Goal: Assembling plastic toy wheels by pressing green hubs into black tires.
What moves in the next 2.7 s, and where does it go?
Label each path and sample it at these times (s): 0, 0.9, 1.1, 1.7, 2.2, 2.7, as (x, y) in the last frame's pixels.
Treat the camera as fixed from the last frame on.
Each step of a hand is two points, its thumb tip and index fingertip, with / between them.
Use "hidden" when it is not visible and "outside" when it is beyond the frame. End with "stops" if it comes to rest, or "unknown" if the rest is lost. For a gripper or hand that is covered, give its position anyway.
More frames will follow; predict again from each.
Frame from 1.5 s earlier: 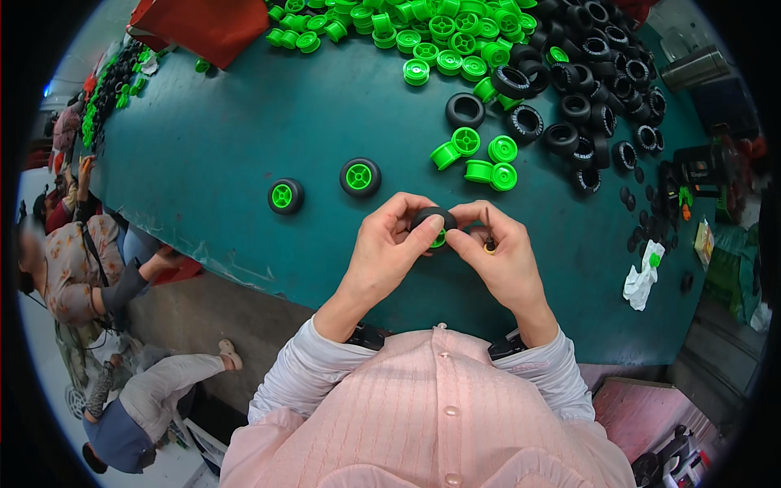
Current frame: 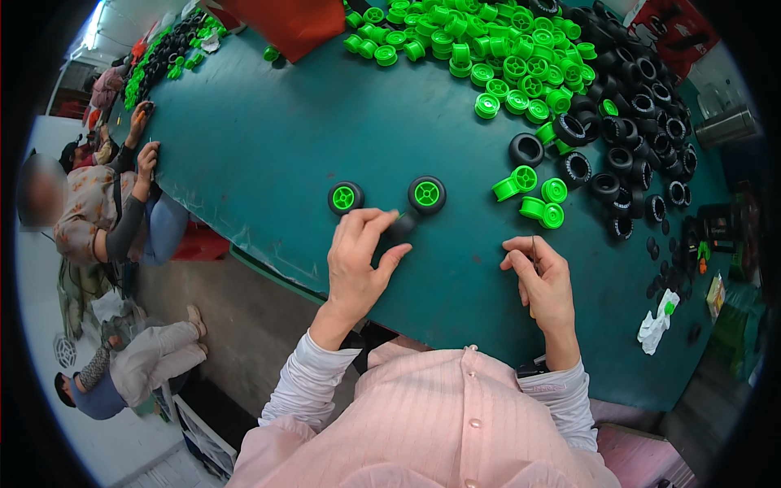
green plastic crate: (278, 277) (278, 277) (278, 277) (278, 277) (290, 249) (290, 248)
left hand: (402, 249)/(391, 213) (409, 254)/(368, 207) (410, 254)/(368, 208) (290, 271)/(276, 280) (330, 275)/(328, 283) (331, 274)/(329, 280)
right hand: (514, 252)/(509, 250) (522, 244)/(515, 244) (522, 243)/(514, 245) (526, 237)/(515, 234) (536, 229)/(526, 235) (537, 228)/(529, 233)

